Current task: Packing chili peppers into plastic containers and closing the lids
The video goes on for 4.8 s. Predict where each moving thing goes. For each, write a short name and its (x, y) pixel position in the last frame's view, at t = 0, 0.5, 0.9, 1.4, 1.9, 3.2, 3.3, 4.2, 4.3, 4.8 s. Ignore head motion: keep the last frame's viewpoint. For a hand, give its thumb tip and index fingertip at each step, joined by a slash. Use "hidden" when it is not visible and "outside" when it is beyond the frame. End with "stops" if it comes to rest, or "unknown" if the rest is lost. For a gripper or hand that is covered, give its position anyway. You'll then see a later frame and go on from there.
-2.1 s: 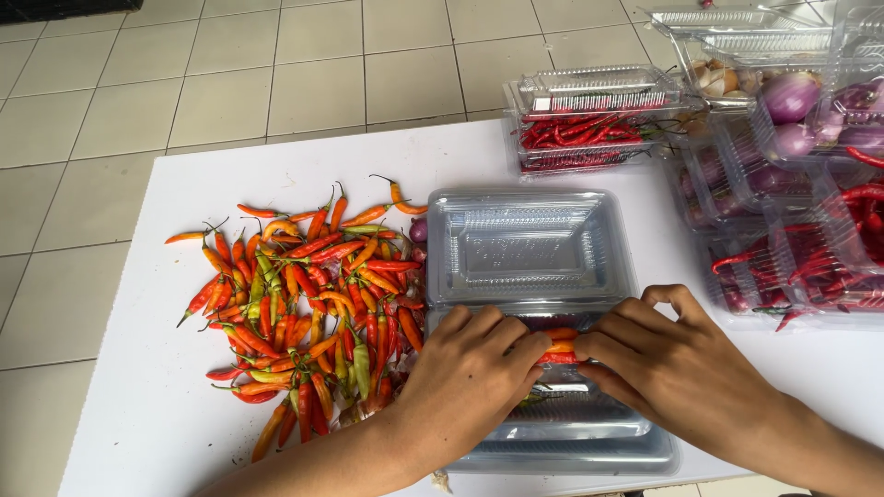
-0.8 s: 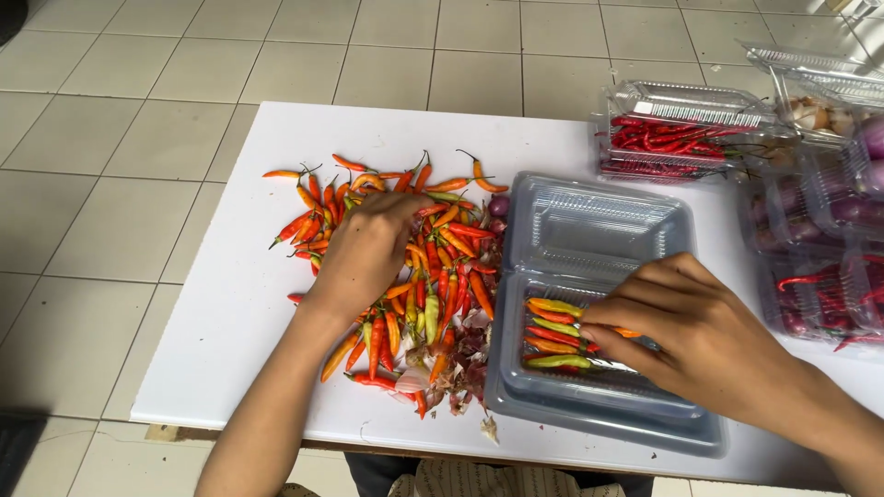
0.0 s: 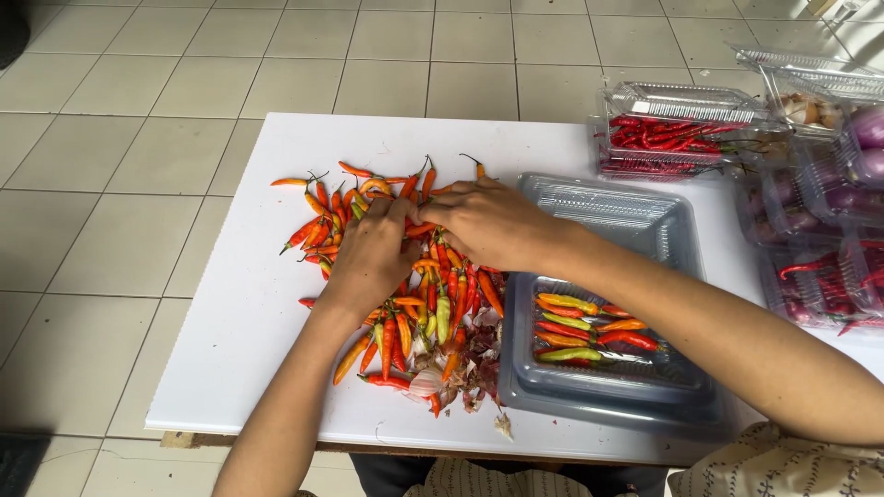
plump red-orange chili: hidden (395, 216) (411, 208) (461, 217) (532, 268) (639, 331) (635, 341) stops
red chili with long green stem: hidden hidden (439, 232) (600, 312) (644, 351) (678, 361) (669, 371) (637, 365) stops
left hand: (411, 246)/(416, 221) (397, 227)/(411, 206) (415, 217)/(417, 194) (462, 233)/(453, 208) (521, 290)/(528, 264) (628, 338)/(651, 318) (617, 339)/(632, 338) (622, 363)/(622, 346) (624, 358)/(628, 345) (600, 336)/(606, 338)
right hand: (444, 235)/(424, 221) (425, 237)/(414, 216) (459, 237)/(436, 221) (624, 327)/(606, 301) (681, 372)/(668, 350) (690, 381)/(664, 349) (683, 385)/(651, 357) (671, 381)/(653, 352) (670, 377)/(649, 347) (673, 359)/(661, 338)

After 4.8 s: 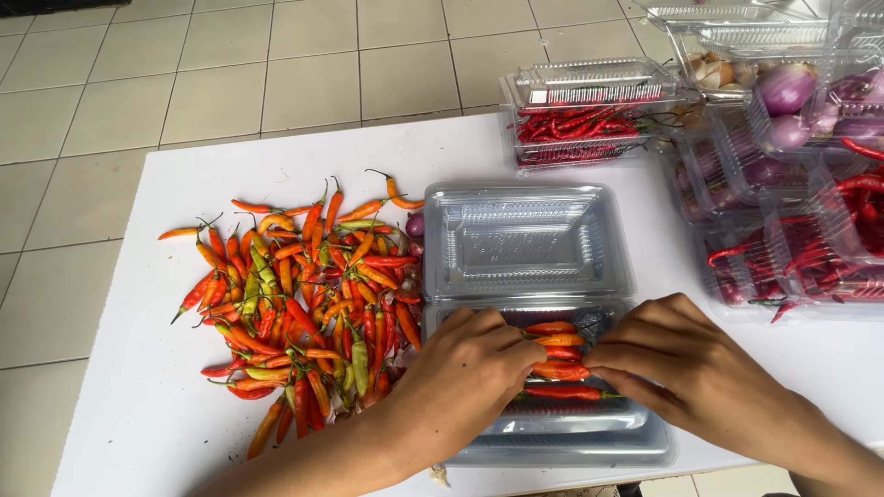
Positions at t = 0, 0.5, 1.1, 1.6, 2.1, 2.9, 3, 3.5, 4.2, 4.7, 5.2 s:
long red chili: hidden hidden hidden hidden hidden (358, 339) (356, 336) (361, 326) (439, 316) (532, 326) (527, 318)
small red chili: hidden hidden hidden hidden hidden hidden (372, 308) (365, 303) (509, 310) (522, 346) (530, 349)
left hand: (526, 363)/(531, 366) (522, 356)/(538, 342) (525, 364)/(526, 357) (348, 293)/(360, 280) (368, 326)/(396, 315) (341, 331)/(363, 323) (343, 329)/(369, 317) (334, 335)/(354, 312) (420, 331)/(415, 314) (510, 328)/(508, 321) (500, 334)/(506, 315)
right hand: (600, 382)/(586, 359) (601, 372)/(578, 338) (591, 368)/(571, 340) (580, 345)/(562, 323) (409, 341)/(414, 334) (394, 309)/(371, 308) (397, 309)/(371, 303) (384, 300)/(360, 293) (555, 312)/(534, 298) (564, 363)/(533, 348) (582, 343)/(560, 314)

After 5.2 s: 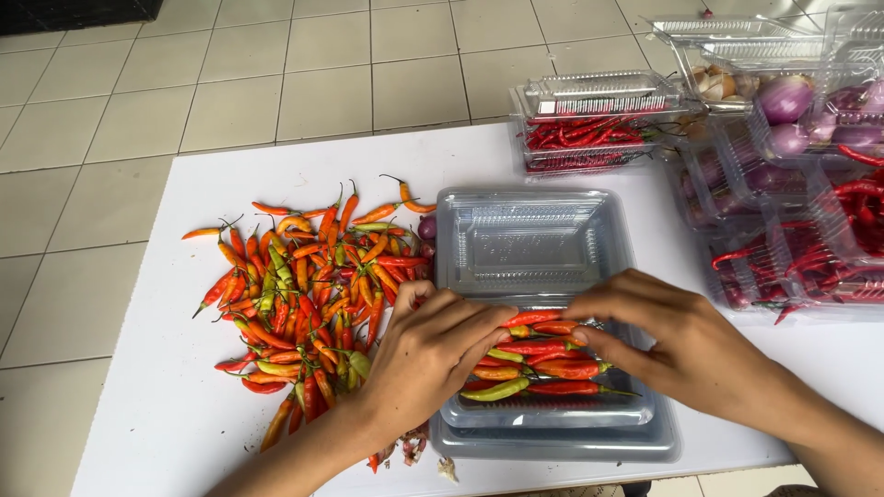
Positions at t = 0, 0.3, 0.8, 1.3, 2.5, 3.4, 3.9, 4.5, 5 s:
left hand: (505, 332)/(511, 314) (514, 331)/(532, 318) (518, 332)/(535, 304) (516, 335)/(524, 330) (483, 335)/(503, 332) (478, 323)/(493, 323) (491, 356)/(480, 361) (502, 354)/(488, 356) (507, 370)/(505, 376)
right hand: (584, 342)/(563, 314) (557, 343)/(539, 313) (555, 348)/(549, 334) (567, 343)/(555, 324) (565, 343)/(554, 322) (549, 348)/(544, 329) (590, 378)/(574, 357) (596, 377)/(569, 361) (587, 398)/(572, 380)

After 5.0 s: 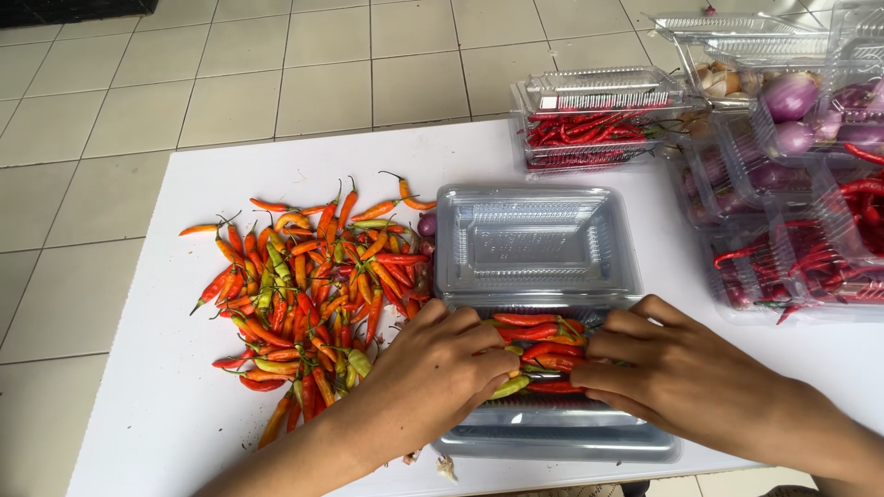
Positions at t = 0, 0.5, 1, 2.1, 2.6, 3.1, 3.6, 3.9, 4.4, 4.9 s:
slender red-orange chili: hidden hidden hidden hidden hidden hidden (369, 316) (369, 316) (382, 319) (368, 295)
left hand: (506, 369)/(504, 376) (513, 369)/(517, 367) (503, 371)/(510, 360) (519, 378)/(506, 379) (510, 349)/(517, 345) (447, 323)/(455, 308) (349, 299)/(371, 294) (335, 320)/(359, 312) (346, 383)/(384, 357) (374, 375)/(390, 349)
right hand: (586, 397)/(571, 379) (581, 393)/(572, 378) (579, 394)/(555, 366) (581, 380)/(575, 359) (578, 339)/(583, 327) (555, 349)/(538, 324) (465, 366)/(467, 345) (402, 310)/(400, 316) (394, 300)/(389, 305) (393, 287)/(373, 272)

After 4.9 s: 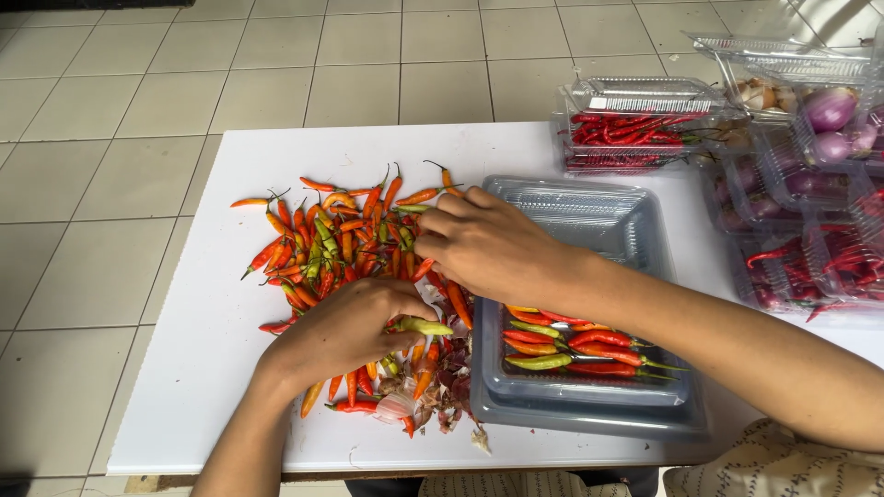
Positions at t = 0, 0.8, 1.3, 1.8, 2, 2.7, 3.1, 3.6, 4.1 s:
pale green chili: (425, 327) (527, 317) (573, 326) (615, 314) (634, 317) (601, 330) (578, 343) stops
slender red-orange chili: (423, 269) (573, 341) (584, 344) (575, 335) stops
left hand: (426, 344)/(439, 322) (515, 335)/(538, 297) (570, 340)/(578, 316) (592, 326)/(598, 311) (588, 322)/(604, 318) (576, 333)/(578, 331) (565, 341)/(562, 341) (571, 342)/(564, 336) (559, 324)/(564, 312)
right hand: (444, 265)/(427, 250) (615, 353)/(590, 325) (609, 349)/(593, 323) (605, 343)/(601, 301) (621, 332)/(607, 308) (605, 352)/(595, 311) (601, 360)/(585, 342) (591, 357)/(586, 343) (607, 334)/(601, 303)

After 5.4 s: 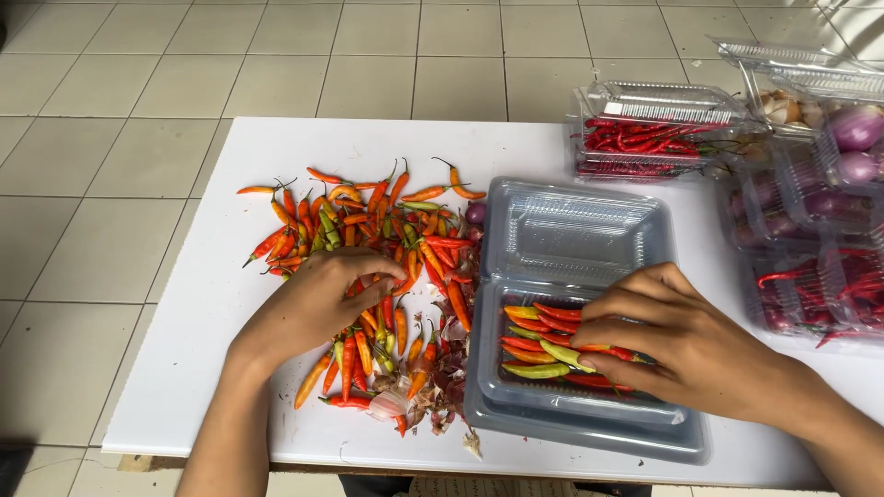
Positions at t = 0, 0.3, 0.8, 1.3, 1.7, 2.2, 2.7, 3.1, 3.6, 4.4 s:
orange chili: hidden (364, 318) (336, 329) (389, 320) (484, 304) (579, 372) (590, 374) stops
orange-red chili with green stem: hidden hidden hidden (368, 352) (374, 357) (397, 302) (583, 338) (640, 342) (602, 350) (590, 352)
left hand: (387, 289)/(406, 284) (343, 326)/(374, 316) (337, 350)/(361, 327) (353, 357)/(382, 298) (355, 355)/(382, 353) (375, 315)/(404, 294) (559, 358)/(575, 328) (603, 359)/(609, 340) (564, 351)/(569, 352) (571, 362)/(551, 351)
right hand: (590, 369)/(574, 341) (493, 348)/(495, 340) (385, 336)/(370, 338) (423, 294)/(408, 296) (509, 301)/(507, 288) (604, 394)/(579, 362) (625, 398)/(609, 350) (636, 374)/(624, 321) (641, 378)/(621, 360) (626, 382)/(609, 356)

